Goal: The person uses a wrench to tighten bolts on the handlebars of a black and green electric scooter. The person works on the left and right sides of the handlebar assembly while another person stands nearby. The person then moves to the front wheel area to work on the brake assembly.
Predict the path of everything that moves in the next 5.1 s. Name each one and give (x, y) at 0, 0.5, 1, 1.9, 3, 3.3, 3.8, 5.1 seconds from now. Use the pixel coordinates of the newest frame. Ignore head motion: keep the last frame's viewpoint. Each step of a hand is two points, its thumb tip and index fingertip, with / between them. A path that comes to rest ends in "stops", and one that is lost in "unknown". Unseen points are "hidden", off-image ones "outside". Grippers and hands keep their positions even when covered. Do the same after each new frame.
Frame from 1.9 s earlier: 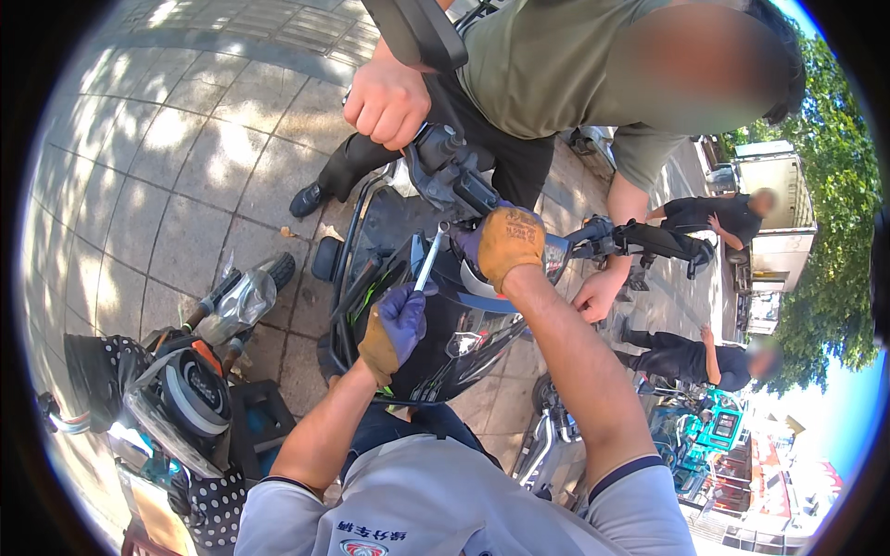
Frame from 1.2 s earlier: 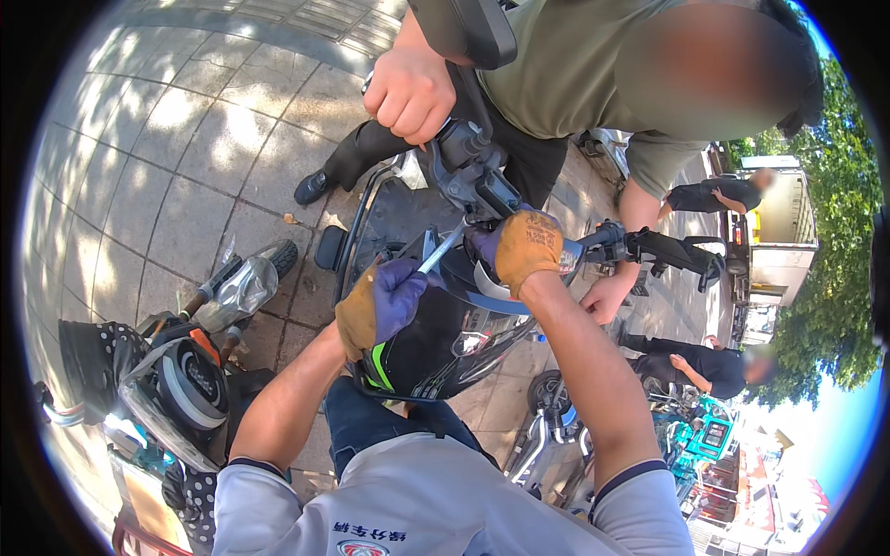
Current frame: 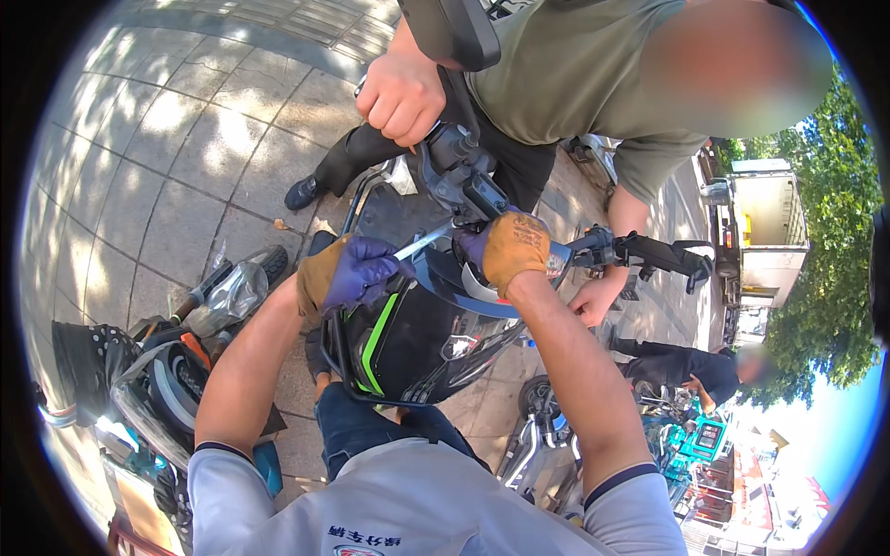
silver combination wrench: (417, 246) (420, 253) (426, 250) (401, 258) (377, 437) (422, 425) (386, 357) (416, 230)
left hand: (395, 269)/(409, 278) (400, 281)/(419, 286) (409, 282)/(425, 290) (393, 290)/(408, 297) (388, 452)/(388, 452) (422, 443)/(414, 447) (381, 384)/(392, 378) (397, 247)/(396, 248)
right hand: (463, 231)/(490, 227) (460, 234)/(488, 230) (458, 232)/(485, 224) (457, 230)/(482, 229) (472, 467)/(468, 467) (464, 435)/(460, 435) (471, 430)/(472, 424) (475, 377)/(479, 355)

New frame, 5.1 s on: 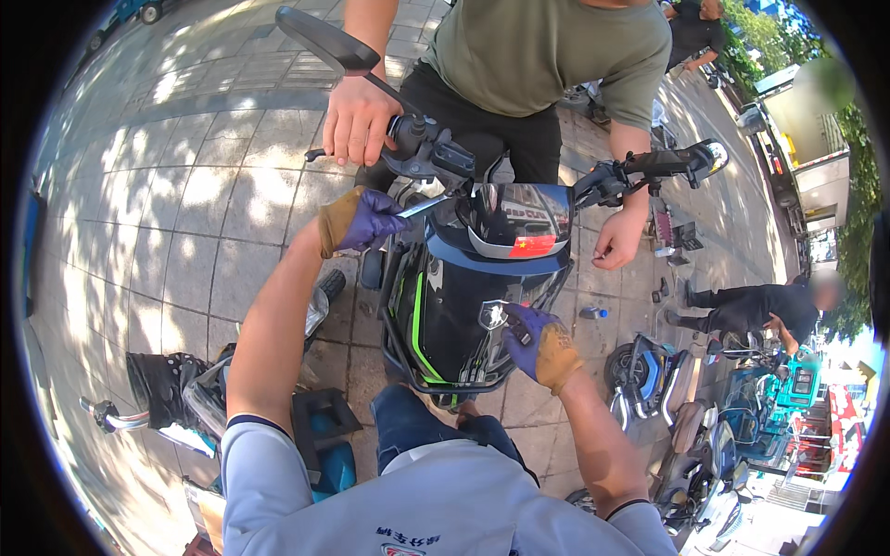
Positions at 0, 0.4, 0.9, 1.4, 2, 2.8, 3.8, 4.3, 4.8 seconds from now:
silver combination wrench: (417, 208) (419, 214) (404, 198) (360, 203) (314, 209) (352, 342) (410, 224) (500, 344) (536, 363)
left hand: (404, 226)/(406, 228) (406, 232)/(410, 234) (382, 218)/(390, 220) (320, 161)/(315, 158) (303, 219)/(301, 223) (341, 370)/(344, 361) (391, 249)/(395, 243) (471, 362)/(478, 352) (328, 209)/(309, 174)
right hand: (509, 333)/(511, 312) (512, 392)/(515, 382) (533, 450)/(532, 447) (500, 505)/(495, 504) (505, 495)/(498, 494) (525, 465)/(524, 463) (546, 447)/(543, 443) (521, 377)/(504, 372) (546, 342)/(519, 340)

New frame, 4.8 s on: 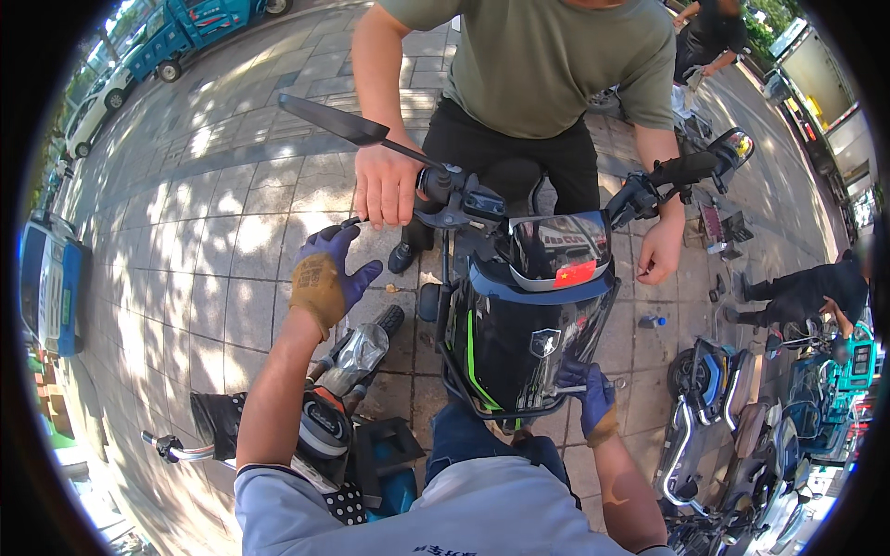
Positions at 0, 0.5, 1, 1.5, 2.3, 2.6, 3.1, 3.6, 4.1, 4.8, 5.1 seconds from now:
silver combination wrench: (587, 388) (581, 409) (575, 412) (576, 396) (550, 377) (548, 383) stops
left hand: (373, 264)/(352, 232) (360, 235)/(335, 201) (359, 232)/(335, 191) (359, 248)/(338, 203) (374, 240)/(362, 175) (383, 209)/(387, 166) (381, 213)/(389, 162) (386, 196)/(392, 164) (381, 202)/(382, 175) (388, 203)/(387, 179) (394, 207)/(390, 174)
right hand: (595, 367)/(570, 366) (591, 390)/(567, 389) (580, 394)/(560, 393) (569, 389)/(560, 387) (536, 387)/(538, 374) stops

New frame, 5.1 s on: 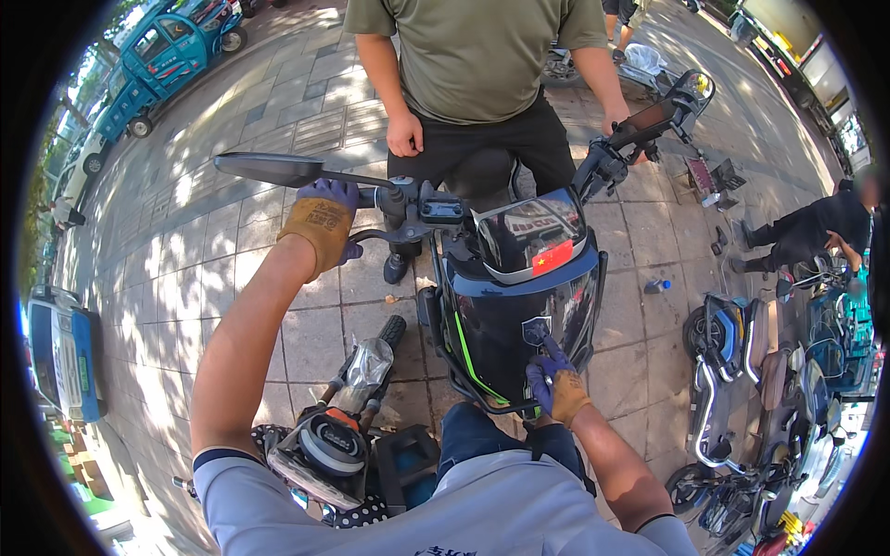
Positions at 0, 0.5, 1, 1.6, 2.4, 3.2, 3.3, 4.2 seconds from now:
silver combination wrench: (545, 373) (543, 373) (544, 374) (544, 374) (531, 372) hidden hidden (502, 385)
right hand: (534, 374)/(535, 361) (531, 373)/(534, 361) (531, 373)/(533, 362) (531, 373)/(531, 363) (521, 369)/(523, 361) (535, 364)/(539, 336) (533, 364)/(537, 344) (488, 384)/(493, 371)

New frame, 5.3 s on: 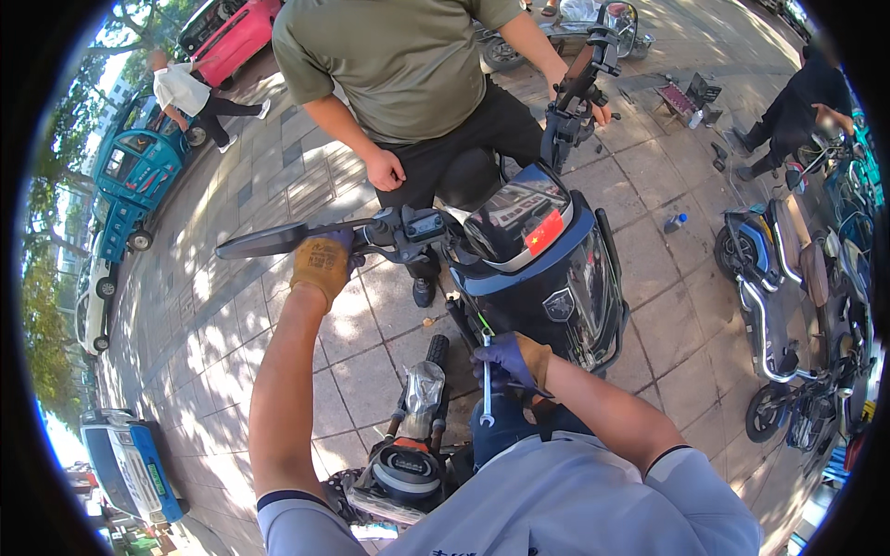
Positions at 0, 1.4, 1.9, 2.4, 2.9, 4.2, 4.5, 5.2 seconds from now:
silver combination wrench: (487, 381) (431, 298) (433, 300) (434, 291) (426, 294) (463, 288) (443, 287) (482, 287)
right hand: (475, 346)/(474, 358) (431, 267)/(424, 266) (435, 269)/(425, 266) (418, 292)/(407, 293) (418, 290)/(404, 288) (458, 288)/(445, 301) (435, 286)/(418, 288) (475, 287)/(461, 303)

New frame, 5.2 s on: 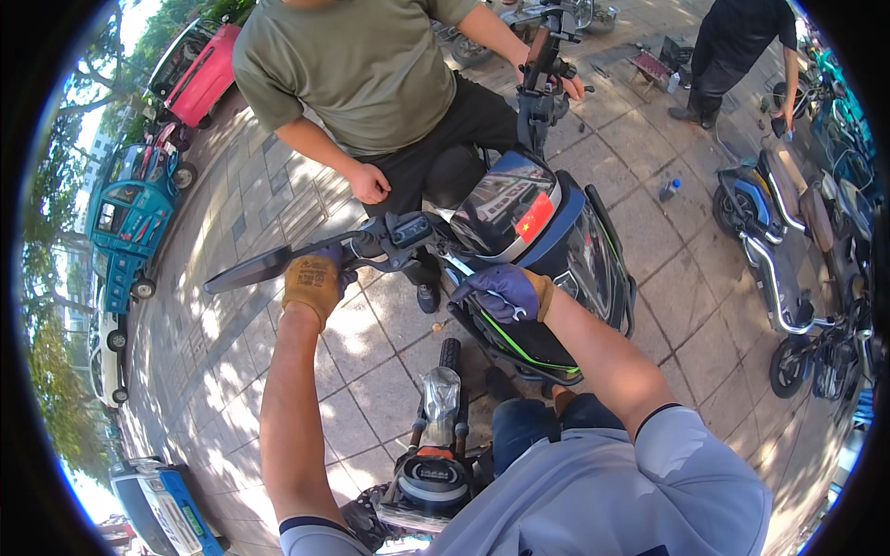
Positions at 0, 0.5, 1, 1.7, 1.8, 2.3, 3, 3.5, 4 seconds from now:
silver combination wrench: (480, 284) (477, 282) (481, 283) (413, 291) (407, 282) (467, 292) (453, 292) (452, 293) (444, 291)
left hand: (349, 274)/(334, 253) (350, 274)/(334, 251) (351, 273)/(335, 248) (354, 275)/(336, 251) (352, 274)/(336, 251) (349, 277)/(337, 250) (280, 271)/(279, 250) (304, 273)/(300, 248) (310, 265)/(317, 240)
right hand: (472, 284)/(461, 303) (470, 278)/(451, 296) (473, 274)/(454, 290) (408, 275)/(392, 281) (400, 268)/(385, 274) (450, 286)/(446, 313) (432, 288)/(427, 315) (434, 290)/(432, 316) (426, 283)/(421, 314)

